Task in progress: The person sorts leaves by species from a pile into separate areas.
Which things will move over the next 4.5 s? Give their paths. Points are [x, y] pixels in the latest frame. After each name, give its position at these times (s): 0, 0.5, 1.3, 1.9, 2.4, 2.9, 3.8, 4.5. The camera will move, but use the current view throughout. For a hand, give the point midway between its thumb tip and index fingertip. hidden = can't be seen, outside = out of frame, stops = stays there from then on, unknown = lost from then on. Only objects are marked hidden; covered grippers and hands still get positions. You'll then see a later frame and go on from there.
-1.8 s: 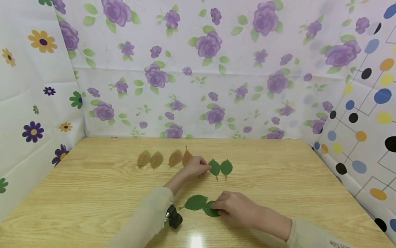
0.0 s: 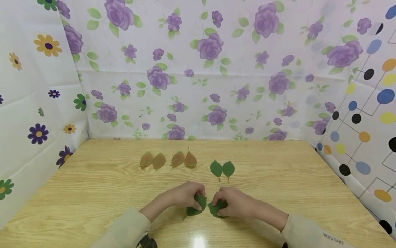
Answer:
large serrated green leaf: [217, 208] [229, 183] [258, 163] [266, 168] [266, 169] [264, 169] stops
large serrated green leaf: [197, 205] [198, 207] [198, 202] [197, 197] [202, 192] [229, 172] [247, 168] [248, 168]
left hand: [200, 202] [199, 204] [199, 199] [196, 194] [201, 184] [224, 168] [240, 161] [239, 163]
right hand: [213, 209] [221, 182] [254, 160] [262, 165] [262, 167] [261, 167] stops

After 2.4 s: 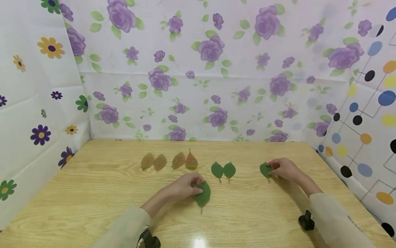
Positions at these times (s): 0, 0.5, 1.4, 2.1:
large serrated green leaf: [202, 194] [230, 174] [248, 170] [249, 169]
left hand: [201, 185] [225, 169] [241, 163] [240, 164]

